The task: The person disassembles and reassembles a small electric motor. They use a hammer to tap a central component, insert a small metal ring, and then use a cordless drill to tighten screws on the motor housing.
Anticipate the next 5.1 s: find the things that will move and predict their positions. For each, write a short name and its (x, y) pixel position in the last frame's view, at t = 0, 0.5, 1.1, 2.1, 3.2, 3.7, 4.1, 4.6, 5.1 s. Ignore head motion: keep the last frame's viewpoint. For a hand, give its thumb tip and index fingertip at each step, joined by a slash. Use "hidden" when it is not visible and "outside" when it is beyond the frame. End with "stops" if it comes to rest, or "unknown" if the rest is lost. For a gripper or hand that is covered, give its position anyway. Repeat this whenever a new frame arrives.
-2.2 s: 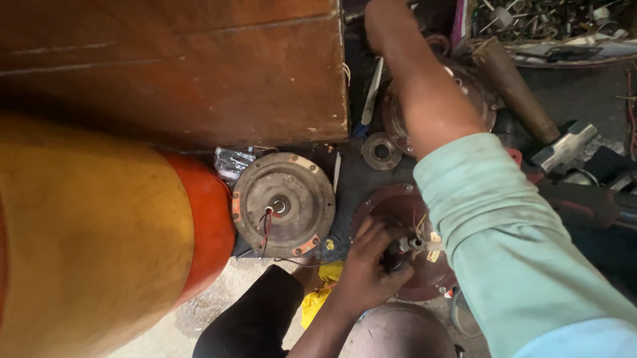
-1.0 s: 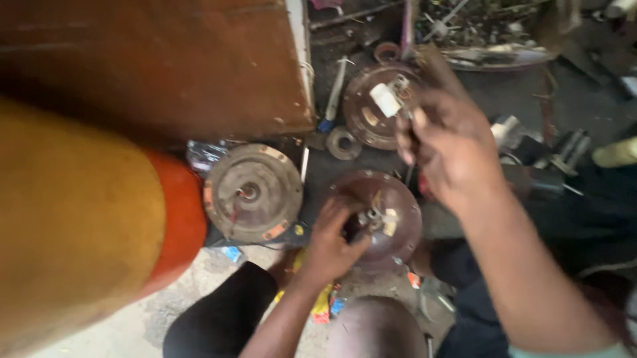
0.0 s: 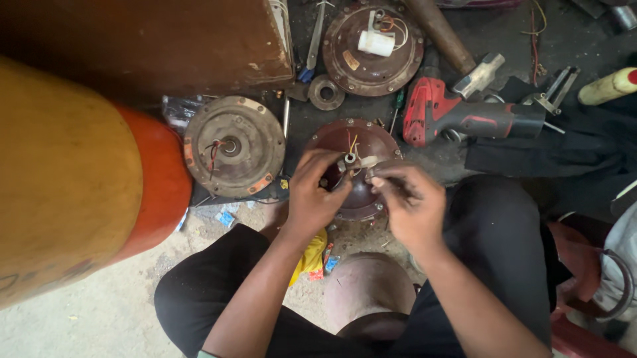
small metal screw: (367, 177) (355, 181) (357, 179) (354, 178) (355, 175) hidden hidden hidden hidden
left hand: (347, 179)/(342, 155) (348, 184)/(341, 163) (350, 186)/(340, 169) (351, 185)/(339, 170) (347, 180)/(343, 158) (339, 178)/(350, 151) (344, 178)/(343, 154) (347, 176)/(342, 157) (343, 174)/(337, 156)
right hand: (375, 181)/(378, 174) (361, 184)/(363, 175) (362, 184)/(367, 176) (362, 175)/(368, 168) (359, 176)/(368, 164) (360, 173)/(370, 157) (361, 170)/(382, 162) (364, 172)/(366, 163) (358, 170)/(362, 164)

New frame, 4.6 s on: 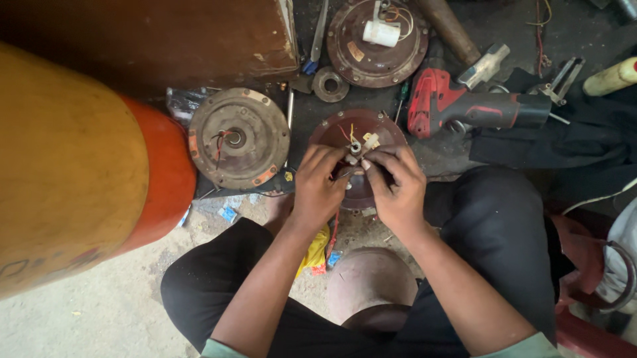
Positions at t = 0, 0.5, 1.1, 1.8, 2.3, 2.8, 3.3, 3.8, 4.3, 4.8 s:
red and black cordless drill: (465, 106) (465, 106) (465, 106) (465, 106) (465, 106) (443, 106) (451, 107) (439, 244) stops
right hand: (368, 164)/(370, 155) (362, 162)/(366, 156) (364, 160)/(367, 156) (365, 165)/(367, 155) (361, 166)/(364, 160) (445, 143)/(447, 87) (448, 138)/(462, 95) (431, 266)/(418, 223) (433, 271)/(420, 227) (428, 267)/(420, 224)

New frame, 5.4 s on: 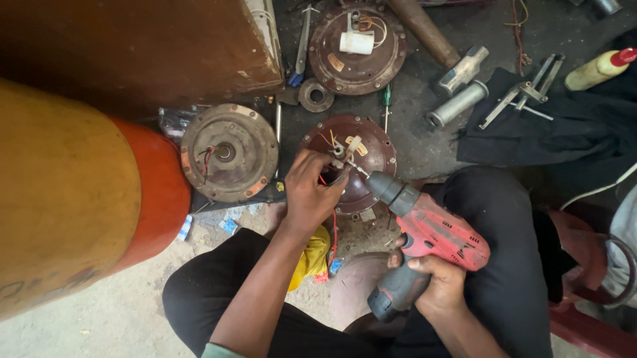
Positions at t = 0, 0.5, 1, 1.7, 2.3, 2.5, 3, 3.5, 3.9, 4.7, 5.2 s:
red and black cordless drill: (427, 242) (429, 242) (458, 209) (434, 154) (438, 148) stops
metal bracket with white plastic ring and wires: (343, 159) (344, 160) (344, 165) (366, 190) (406, 176) (413, 174) (410, 170) (395, 174) (393, 183) (388, 173) (388, 175)
black cloth: (557, 123) (557, 123) (557, 123) (557, 123) (557, 123) (557, 123) (557, 123) (557, 123) (557, 123) (557, 123) (617, 111)
left hand: (347, 169)/(333, 162) (347, 171)/(333, 163) (347, 171)/(335, 170) (371, 200)/(365, 182) (396, 198)/(411, 174) (399, 199)/(414, 169) (399, 189)/(415, 164) (391, 187)/(391, 173) (388, 196)/(386, 184) (404, 191)/(384, 179) (405, 191)/(386, 177)
right hand: (417, 265)/(410, 226) (419, 266)/(413, 221) (434, 214)/(453, 175) (418, 177)/(428, 179) (432, 174)/(414, 164) (433, 174)/(420, 161) (425, 177)/(422, 169) (408, 182)/(403, 176) (405, 188)/(401, 182) (483, 135)/(513, 73) (517, 135)/(511, 115)

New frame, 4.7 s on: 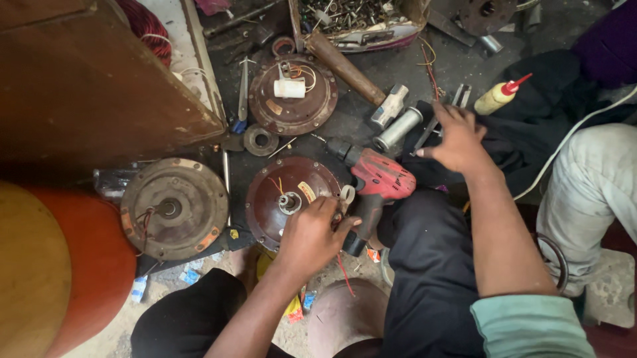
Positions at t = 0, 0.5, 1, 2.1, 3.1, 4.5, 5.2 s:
metal bracket with white plastic ring and wires: (339, 206) (340, 207) (340, 208) (342, 210) (328, 233) (303, 205) (302, 201)
metal bearing puller: (450, 109) (451, 124) (498, 46) (453, 66) stops
black cloth: (508, 134) (509, 136) (537, 86) (480, 126) stops
left hand: (357, 221)/(337, 211) (357, 221)/(338, 210) (355, 220)/(338, 209) (349, 224)/(341, 210) (330, 246)/(323, 229) (303, 219)/(290, 202) (303, 211)/(287, 202)
right hand: (421, 156)/(434, 102) (449, 154)/(440, 138) (484, 49)/(493, 23) (453, 121)/(457, 115) (343, 246)/(344, 234) (315, 208)/(316, 188) (313, 202)/(315, 175)

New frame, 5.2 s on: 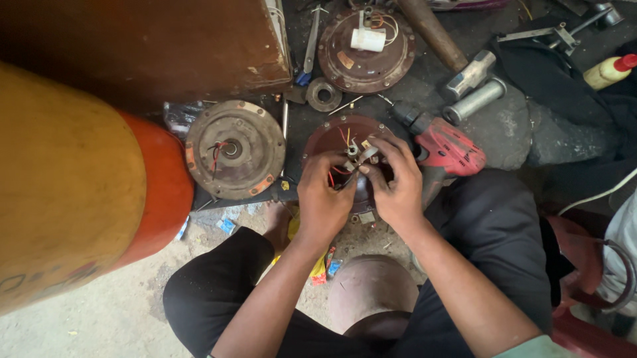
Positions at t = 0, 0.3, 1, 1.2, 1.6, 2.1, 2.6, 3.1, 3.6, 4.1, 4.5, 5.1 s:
red and black cordless drill: (444, 153) (444, 153) (444, 153) (444, 153) (440, 156) (452, 165) (450, 256) (445, 244) (444, 243) (439, 243) (443, 238) (449, 230)
left hand: (355, 175)/(341, 163) (351, 171)/(338, 162) (349, 169)/(340, 161) (352, 170)/(342, 161) (356, 168)/(342, 161) (359, 166)/(343, 158) (359, 166)/(342, 157) (358, 167)/(342, 160) (357, 167)/(343, 158) (355, 164)/(343, 149) (353, 161)/(341, 147) (351, 160)/(339, 144)
right hand: (366, 167)/(373, 139) (361, 167)/(373, 158) (359, 167)/(363, 160) (361, 166)/(362, 159) (402, 207)/(435, 178) (428, 188)/(444, 182) (443, 268)/(440, 221) (440, 261)/(428, 214) (438, 263)/(427, 217) (431, 262)/(422, 218) (431, 257)/(423, 214) (431, 250)/(426, 207)

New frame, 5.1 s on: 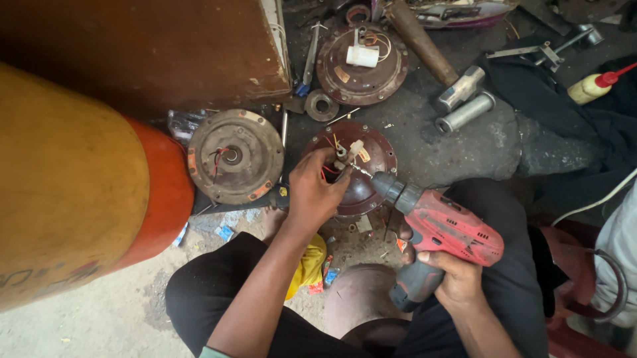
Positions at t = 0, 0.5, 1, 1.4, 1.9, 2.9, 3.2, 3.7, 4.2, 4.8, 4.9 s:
red and black cordless drill: (441, 237) (437, 234) (433, 234) (432, 230) (426, 229) (435, 161) stops
metal bracket with white plastic ring and wires: (344, 162) (341, 158) (340, 158) (338, 159) (331, 158) (338, 163) stops
left hand: (347, 168)/(335, 152) (345, 166)/(333, 147) (344, 167)/(331, 148) (342, 167)/(329, 147) (335, 166)/(322, 145) (342, 170)/(329, 157) stops
right hand: (424, 256)/(420, 215) (418, 255)/(416, 216) (426, 240)/(438, 204) (418, 240)/(416, 212) (406, 242)/(412, 207) (415, 189)/(422, 177) (355, 185)/(361, 168) (358, 173)/(360, 167) (530, 136)/(533, 124) (519, 139)/(527, 133) (512, 130)/(522, 127)

